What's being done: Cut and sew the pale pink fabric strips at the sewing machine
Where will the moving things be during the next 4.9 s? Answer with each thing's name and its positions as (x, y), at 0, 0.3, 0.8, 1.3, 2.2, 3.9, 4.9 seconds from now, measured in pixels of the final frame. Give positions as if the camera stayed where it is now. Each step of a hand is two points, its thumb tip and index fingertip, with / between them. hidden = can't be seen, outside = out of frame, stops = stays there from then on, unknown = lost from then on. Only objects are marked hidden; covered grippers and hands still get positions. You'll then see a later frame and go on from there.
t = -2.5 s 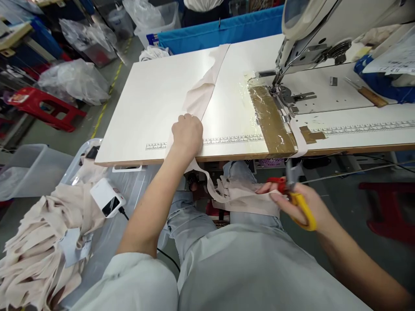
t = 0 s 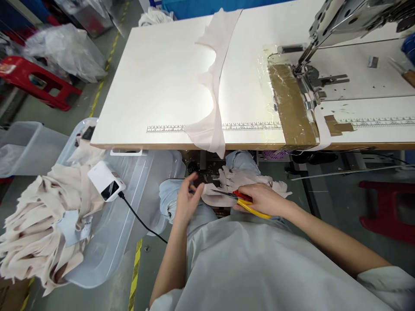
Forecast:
red and yellow scissors: (243, 201) (257, 202) (256, 201) (252, 205) (248, 204) (296, 207) (243, 203)
long pale pink fabric strip: (213, 125) (211, 128) (190, 121) (190, 121) (190, 121) (193, 125) (203, 127)
left hand: (204, 182)/(198, 173) (205, 164)/(207, 168) (219, 203)/(222, 197) (223, 195)/(223, 200) (222, 195)/(221, 203) (206, 194)/(207, 197) (214, 198)/(215, 202)
right hand: (232, 205)/(249, 201) (242, 205)/(260, 203) (242, 206)/(258, 203) (240, 213)/(255, 208) (237, 210)/(255, 203) (270, 211)/(281, 214) (233, 211)/(252, 202)

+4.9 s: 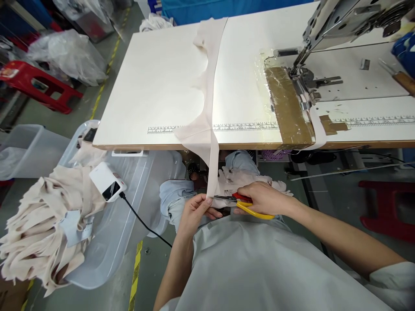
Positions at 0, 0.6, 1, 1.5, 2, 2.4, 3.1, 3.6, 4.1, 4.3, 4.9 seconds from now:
red and yellow scissors: (243, 202) (238, 202) (239, 200) (261, 199) (252, 200) (248, 201) (245, 202) (244, 201) (243, 198) (250, 198) (389, 197)
long pale pink fabric strip: (202, 128) (203, 129) (203, 127) (198, 124) (183, 119) (182, 120) (183, 120) (185, 120) (185, 119) (187, 115) (195, 119)
left hand: (213, 197)/(215, 202) (214, 197)/(212, 204) (208, 191)/(208, 190) (191, 174)/(192, 177) (215, 192)/(213, 196) (218, 195)/(219, 200) (217, 193)/(217, 201) (220, 194)/(219, 202) (229, 192)/(228, 195) (219, 160)/(216, 158) (190, 110)/(190, 119)
right hand: (232, 210)/(251, 201) (229, 209)/(245, 202) (231, 205)/(248, 200) (246, 202)/(264, 201) (236, 206)/(252, 203) (236, 209)/(251, 204) (235, 208)/(252, 201) (234, 209)/(251, 200) (232, 200)/(244, 197) (238, 198)/(246, 198) (348, 191)/(346, 202)

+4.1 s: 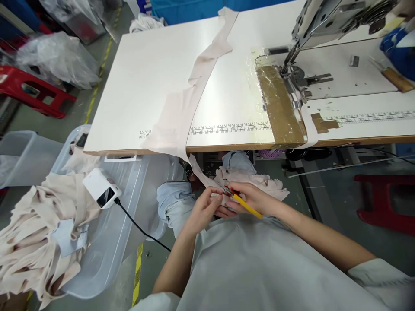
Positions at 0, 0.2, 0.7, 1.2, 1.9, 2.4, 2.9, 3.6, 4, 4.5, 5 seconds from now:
red and yellow scissors: (239, 200) (245, 200) (381, 194) (286, 205) (240, 203) (238, 203) (236, 201) (254, 198) (248, 200) (240, 202) (238, 202)
long pale pink fabric strip: (176, 123) (178, 118) (188, 121) (205, 129) (206, 131) (207, 130) (208, 127) (175, 112) (176, 114) (180, 117) (179, 118)
left hand: (224, 194)/(223, 197) (212, 162)/(210, 161) (181, 113)/(181, 122) (207, 200)/(208, 202) (209, 199)/(212, 204) (210, 199)/(211, 205) (205, 191)/(205, 190) (183, 195)/(183, 193) (209, 195)/(207, 206) (209, 195)/(212, 200) (208, 194)/(210, 200)
right hand: (227, 202)/(239, 198) (233, 200)/(241, 200) (342, 189)/(341, 199) (262, 210)/(276, 213) (230, 210)/(245, 201) (229, 208)/(247, 201) (227, 206)/(244, 201) (242, 204)/(259, 202) (233, 207)/(250, 203) (229, 211)/(245, 204) (226, 208)/(245, 202)

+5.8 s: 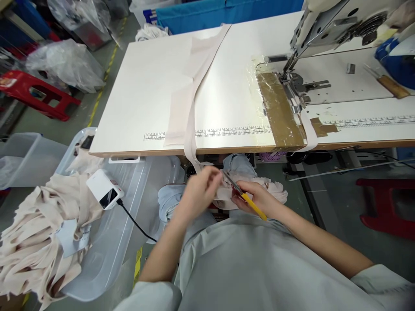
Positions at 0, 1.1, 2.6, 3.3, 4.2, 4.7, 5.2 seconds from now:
red and yellow scissors: (245, 197) hidden (231, 204) (258, 202) (258, 196) (247, 204) (242, 207)
long pale pink fabric strip: (185, 117) (186, 133) (195, 136) (199, 135) (173, 122) (179, 128) (178, 129)
left hand: (224, 172)/(221, 175) (200, 200)/(202, 200) (208, 202)/(209, 208) (193, 175)/(197, 176) (194, 197)/(195, 195) (214, 198)/(215, 202) (213, 199)/(214, 206)

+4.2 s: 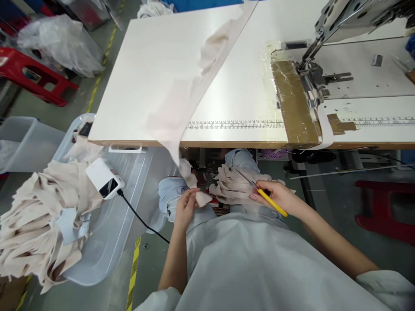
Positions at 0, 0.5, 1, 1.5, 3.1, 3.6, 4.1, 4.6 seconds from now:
red and yellow scissors: (263, 194) (251, 201) (246, 204) (245, 204) (347, 204) (246, 203) (236, 201) (234, 201)
long pale pink fabric strip: (178, 112) (185, 119) (184, 119) (185, 119) (184, 119) (203, 127) stops
left hand: (196, 192)/(197, 190) (219, 194)/(218, 198) (217, 195)/(217, 202) (216, 196)/(217, 202) (187, 186)/(185, 188) (209, 198)/(210, 204) (206, 199)/(207, 203) (206, 198)/(206, 203)
right hand: (248, 197)/(262, 198) (238, 208)/(253, 205) (235, 212)/(252, 206) (233, 211)/(252, 204) (328, 207)/(332, 205) (234, 210)/(251, 207) (228, 207)/(243, 200) (225, 208)/(241, 200)

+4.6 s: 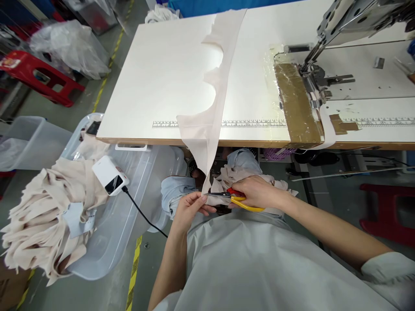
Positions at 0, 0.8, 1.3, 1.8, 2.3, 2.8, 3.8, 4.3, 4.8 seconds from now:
red and yellow scissors: (237, 199) (234, 198) (262, 201) (253, 200) (249, 200) (243, 197) (244, 197) (371, 193) hidden
long pale pink fabric strip: (206, 125) (207, 123) (208, 124) (183, 114) (183, 116) (182, 116) (185, 111) (182, 106) (186, 121)
left hand: (209, 195)/(209, 200) (212, 194)/(210, 201) (213, 171)/(216, 171) (211, 192)/(212, 196) (219, 191)/(219, 194) (219, 193)/(216, 199) (235, 184)/(231, 187) unknown
right hand: (227, 205)/(243, 198) (226, 204)/(240, 198) (247, 205)/(261, 205) (240, 204)/(255, 204) (237, 207)/(251, 204) (234, 203)/(250, 197) (235, 196)/(247, 196) (334, 189)/(327, 196) unknown

